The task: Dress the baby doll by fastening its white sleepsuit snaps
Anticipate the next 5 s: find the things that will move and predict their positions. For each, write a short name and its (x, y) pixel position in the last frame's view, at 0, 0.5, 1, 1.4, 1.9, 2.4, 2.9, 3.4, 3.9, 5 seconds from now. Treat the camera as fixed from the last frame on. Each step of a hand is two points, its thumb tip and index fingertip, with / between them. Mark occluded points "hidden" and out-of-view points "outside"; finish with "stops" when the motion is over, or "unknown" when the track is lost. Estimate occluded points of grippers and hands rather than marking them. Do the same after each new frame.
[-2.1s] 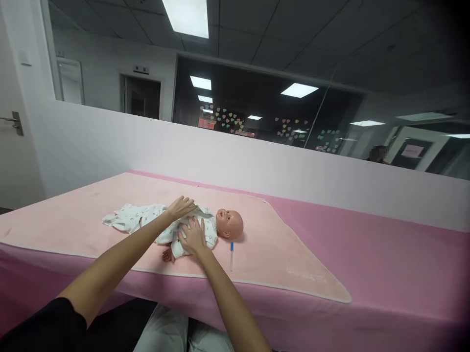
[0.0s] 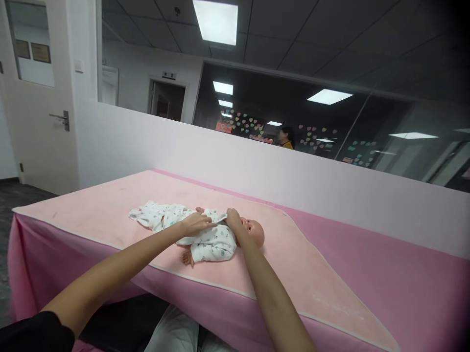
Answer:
left hand: (204, 227)/(218, 226) (211, 220)/(211, 215) (217, 214)/(212, 214) (216, 209)/(215, 210) (216, 214)/(211, 218) stops

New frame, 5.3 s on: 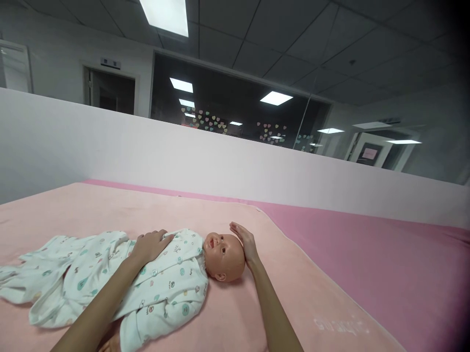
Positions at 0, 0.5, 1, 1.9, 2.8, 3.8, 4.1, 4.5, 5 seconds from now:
glass thermometer with blue end: hidden hidden hidden (196, 237) (199, 228) (220, 280) (228, 301) stops
left hand: (173, 234)/(169, 236) (176, 232)/(174, 228) (192, 238)/(192, 246) (193, 236)/(192, 248) (180, 228)/(184, 226) (199, 258)/(203, 250) (191, 248)/(195, 247) (191, 251)/(190, 253) (191, 249)/(189, 254)
right hand: (235, 226)/(230, 223) (236, 227)/(229, 230) (252, 227)/(251, 224) (203, 241)/(197, 245) (225, 225)/(221, 226) unknown

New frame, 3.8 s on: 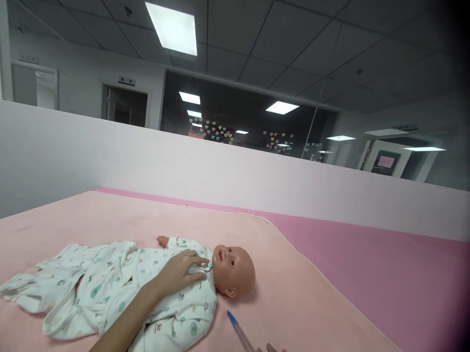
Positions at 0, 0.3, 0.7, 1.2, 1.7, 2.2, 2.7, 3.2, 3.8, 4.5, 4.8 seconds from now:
glass thermometer with blue end: (229, 301) (238, 325) stops
left hand: (206, 274)/(210, 265) (199, 263)/(202, 262) (198, 266)/(197, 268) (199, 264)/(196, 269) (196, 269)/(196, 274) (199, 271)/(199, 266) (200, 272)/(200, 266) (201, 270)/(201, 263) (199, 269)/(201, 265) (197, 267)/(201, 262) (198, 259)/(199, 259)

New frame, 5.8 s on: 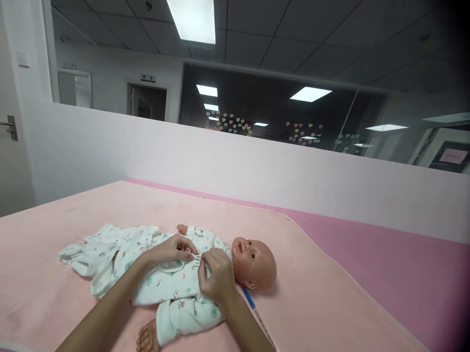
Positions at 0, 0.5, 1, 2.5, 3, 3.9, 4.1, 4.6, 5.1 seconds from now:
right hand: (204, 262)/(202, 266) (202, 264)/(197, 256) (206, 257)/(202, 251) (204, 259)/(204, 259) (205, 256)/(204, 253) (206, 256)/(202, 256) (206, 256)/(201, 258) (205, 252)/(206, 253) (206, 251)/(207, 251)

